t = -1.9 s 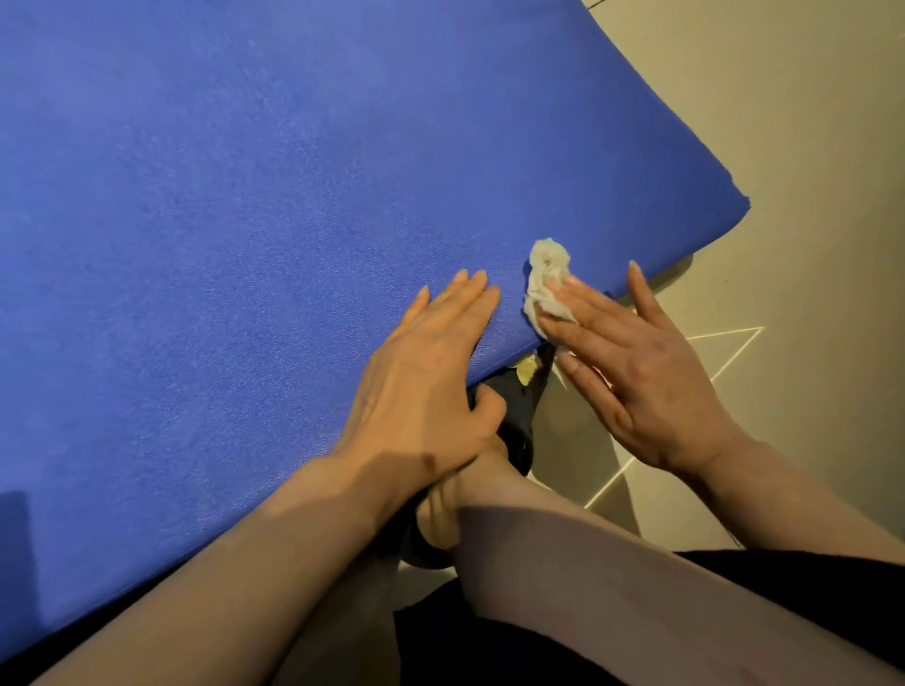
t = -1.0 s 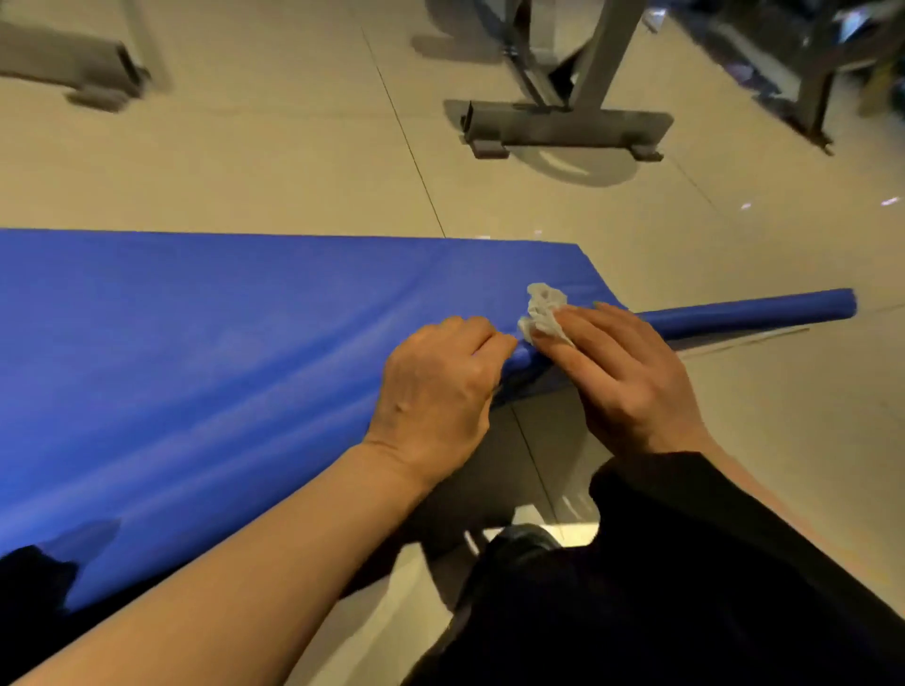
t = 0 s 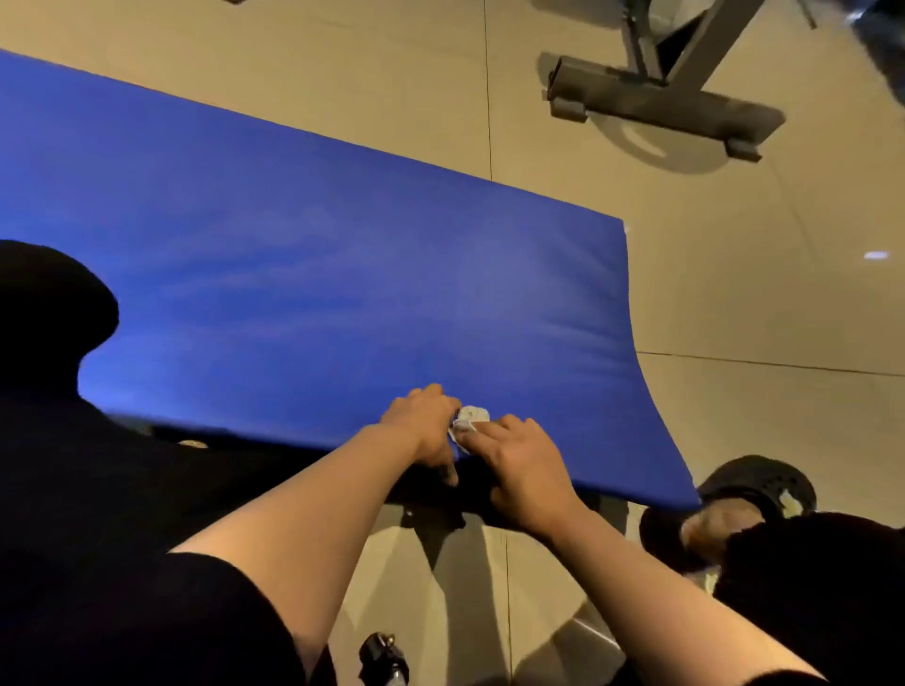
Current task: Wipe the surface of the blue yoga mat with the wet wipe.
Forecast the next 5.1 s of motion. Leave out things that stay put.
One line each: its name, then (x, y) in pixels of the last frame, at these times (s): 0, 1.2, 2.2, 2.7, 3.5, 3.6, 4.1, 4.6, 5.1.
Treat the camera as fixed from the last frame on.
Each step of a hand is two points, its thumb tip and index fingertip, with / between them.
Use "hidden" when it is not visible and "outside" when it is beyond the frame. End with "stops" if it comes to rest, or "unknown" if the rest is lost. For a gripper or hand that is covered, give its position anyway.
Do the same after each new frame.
blue yoga mat: (325, 276) (393, 326) stops
crumpled white wet wipe: (468, 421) (436, 442) (452, 459) (456, 438) (451, 411) (451, 409) (447, 393) (453, 381) (452, 366)
left hand: (461, 475)/(454, 419) (415, 489)/(418, 414) (420, 492)/(419, 413) (420, 490)/(418, 411) (424, 451)/(406, 368) stops
right hand: (499, 493)/(463, 447) (412, 490)/(424, 447) (425, 503)/(440, 472) (429, 481)/(444, 451) (434, 453)/(442, 421) (433, 451)/(444, 421) (427, 435)/(437, 405) (431, 417)/(444, 389) (427, 400)/(443, 374)

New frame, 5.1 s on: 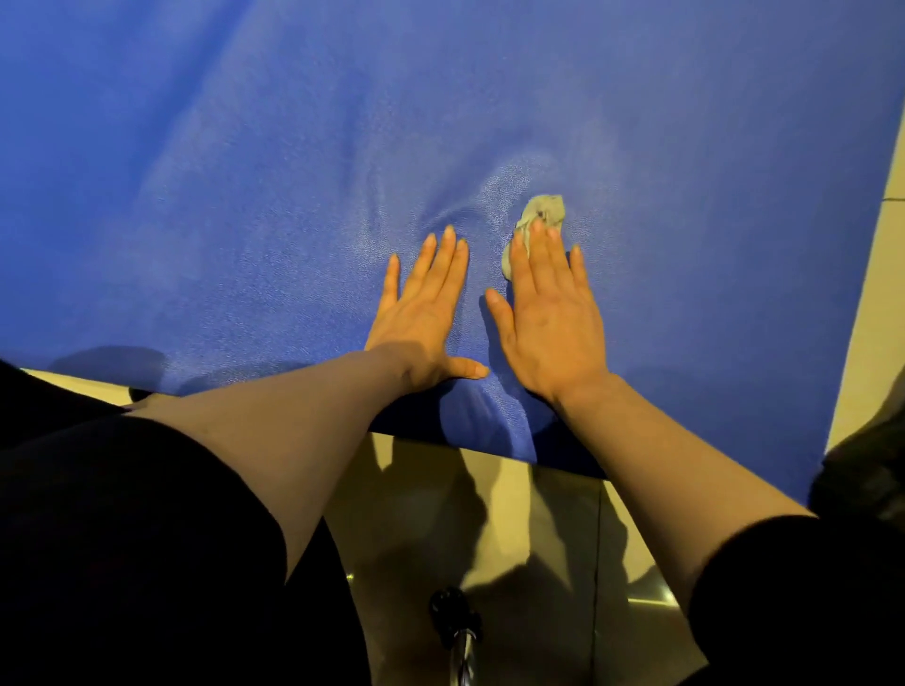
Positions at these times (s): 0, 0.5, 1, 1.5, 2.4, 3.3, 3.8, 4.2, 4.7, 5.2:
crumpled white wet wipe: (534, 229) (553, 210) (547, 155) (561, 109) (510, 51) outside outside outside outside outside
left hand: (492, 366)/(458, 235) (460, 226)/(473, 192) (478, 178)/(464, 126) (480, 182)/(466, 130) (477, 177)/(465, 127) (485, 16)/outside (494, 8)/outside (498, 9)/outside (493, 17)/outside (494, 15)/outside
right hand: (491, 291)/(521, 241) (520, 265)/(538, 217) (510, 212)/(528, 177) (519, 167)/(541, 132) (486, 114)/(493, 69) (511, 11)/outside outside outside outside outside

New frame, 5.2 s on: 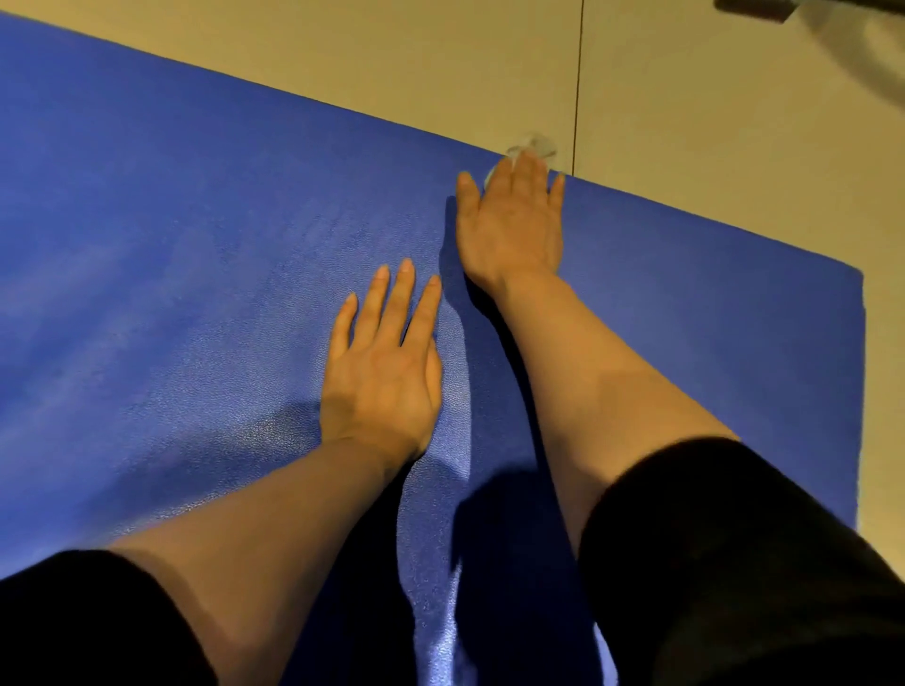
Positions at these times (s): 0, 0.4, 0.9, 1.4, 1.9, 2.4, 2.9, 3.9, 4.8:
crumpled white wet wipe: (526, 157) (605, 185) (531, 214) (481, 249) (476, 282) (469, 327) (469, 369) (440, 461) (466, 472)
left hand: (425, 334)/(421, 278) (426, 331)/(422, 275) (425, 334)/(419, 273) (434, 355)/(421, 271) (433, 344)/(425, 270) (425, 333)/(427, 273) (387, 389)/(395, 338) (387, 448)/(389, 390) (382, 445)/(384, 388)
right hand: (465, 181)/(512, 154) (541, 207)/(592, 181) (474, 256)/(525, 215) (433, 293)/(465, 242) (427, 346)/(452, 284) (428, 380)/(455, 316) (457, 428)/(467, 366) (435, 481)/(439, 433) (464, 471)/(466, 469)

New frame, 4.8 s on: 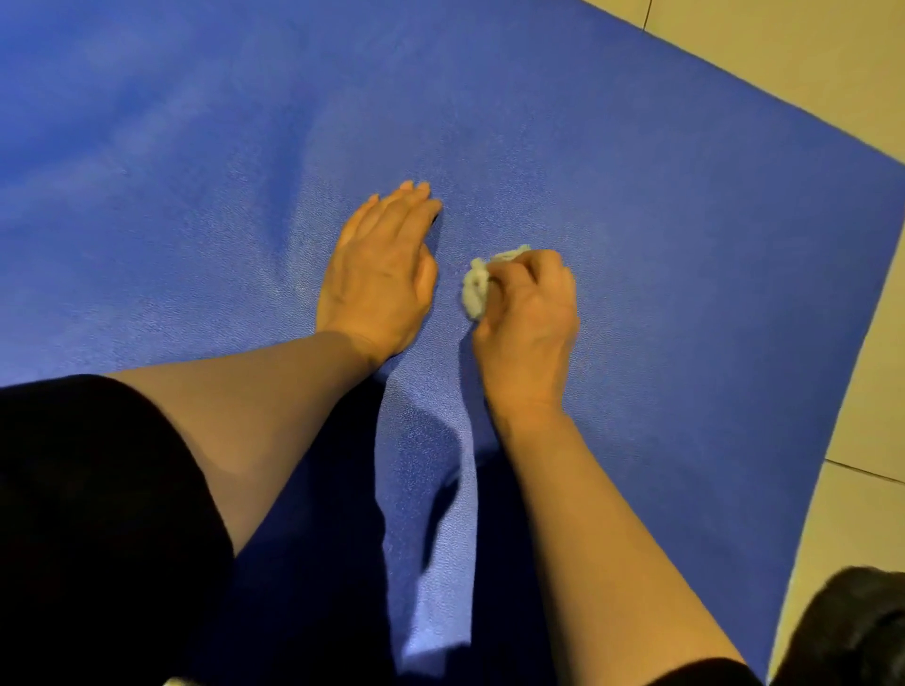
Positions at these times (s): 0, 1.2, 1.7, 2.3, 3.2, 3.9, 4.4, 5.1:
crumpled white wet wipe: (489, 279) (467, 214) (495, 325) (432, 382) (358, 544) outside outside (468, 541)
left hand: (418, 241)/(425, 199) (345, 238)/(357, 194) (374, 309)/(371, 244) (335, 537)/(327, 446) (293, 613)/(294, 515) (282, 640)/(318, 534) (356, 643)/(358, 551) (397, 553)/(387, 472)
right hand: (488, 273)/(489, 279) (481, 234)/(473, 229) (491, 361)/(489, 326) (362, 428)/(427, 354) (305, 614)/(354, 517) outside/(474, 663) outside/(435, 659) (419, 604)/(465, 516)

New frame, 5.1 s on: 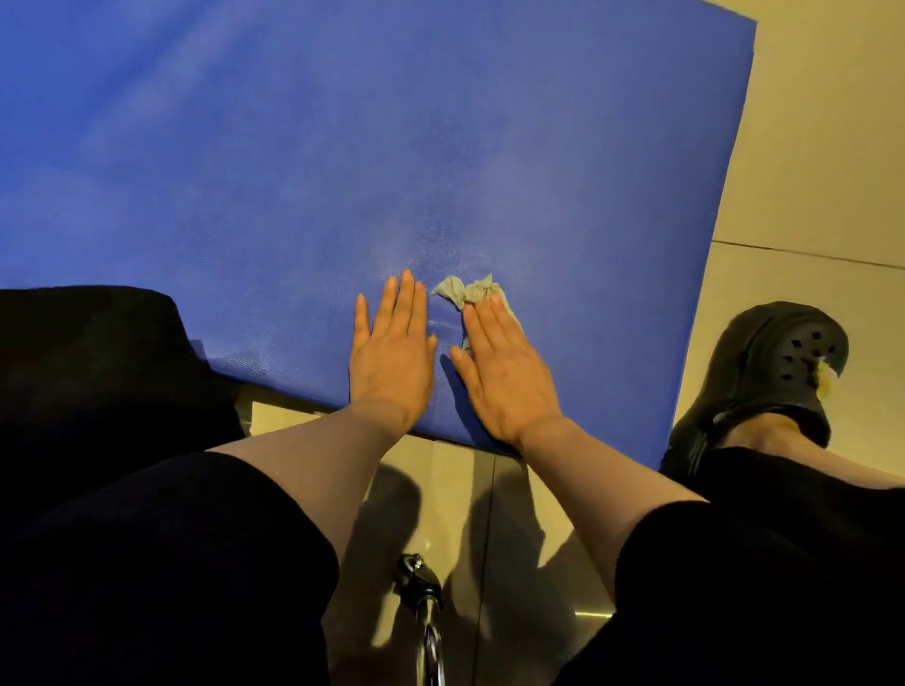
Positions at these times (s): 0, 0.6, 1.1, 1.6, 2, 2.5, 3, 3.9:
crumpled white wet wipe: (477, 303) (468, 281) (469, 223) (482, 131) (487, 92) (495, 22) (484, 23) (487, 42)
left hand: (431, 324)/(414, 269) (427, 322)/(409, 275) (413, 249)/(413, 230) (427, 106)/(425, 52) (432, 109)/(426, 60) (435, 97)/(427, 51) (436, 103)/(427, 69) (437, 104)/(427, 66)
right hand: (451, 344)/(472, 294) (443, 329)/(464, 290) (455, 260)/(469, 229) (460, 169)/(480, 135) (461, 128)/(484, 106) (465, 57)/(494, 40) (476, 42)/(502, 17) (463, 83)/(486, 55)

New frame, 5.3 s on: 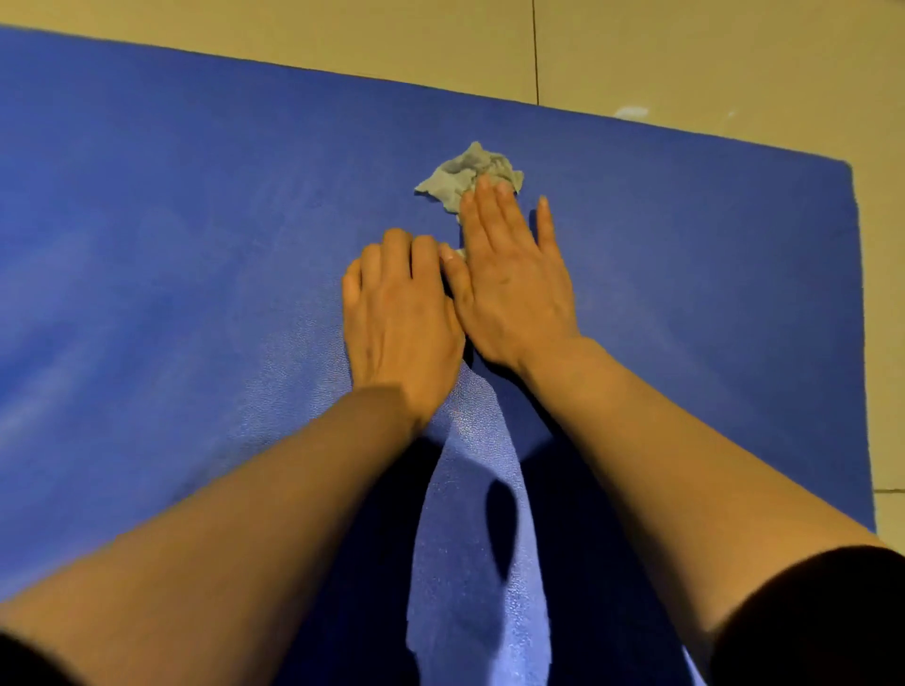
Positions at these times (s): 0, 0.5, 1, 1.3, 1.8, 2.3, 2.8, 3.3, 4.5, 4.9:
crumpled white wet wipe: (472, 182) (501, 100) (499, 118) (523, 159) (517, 201) (535, 258) (544, 365) (480, 487) outside outside
left hand: (427, 269)/(425, 268) (451, 265)/(432, 213) (450, 257)/(432, 206) (452, 252)/(433, 201) (449, 256)/(436, 194) (454, 258)/(440, 198) (440, 488)/(433, 407) (435, 663)/(411, 560) outside outside
right hand: (450, 248)/(479, 188) (459, 142)/(498, 101) (480, 169)/(508, 119) (486, 214)/(526, 168) (505, 263)/(528, 209) (524, 327)/(547, 273) (512, 434)/(549, 371) (448, 570)/(485, 482) outside outside

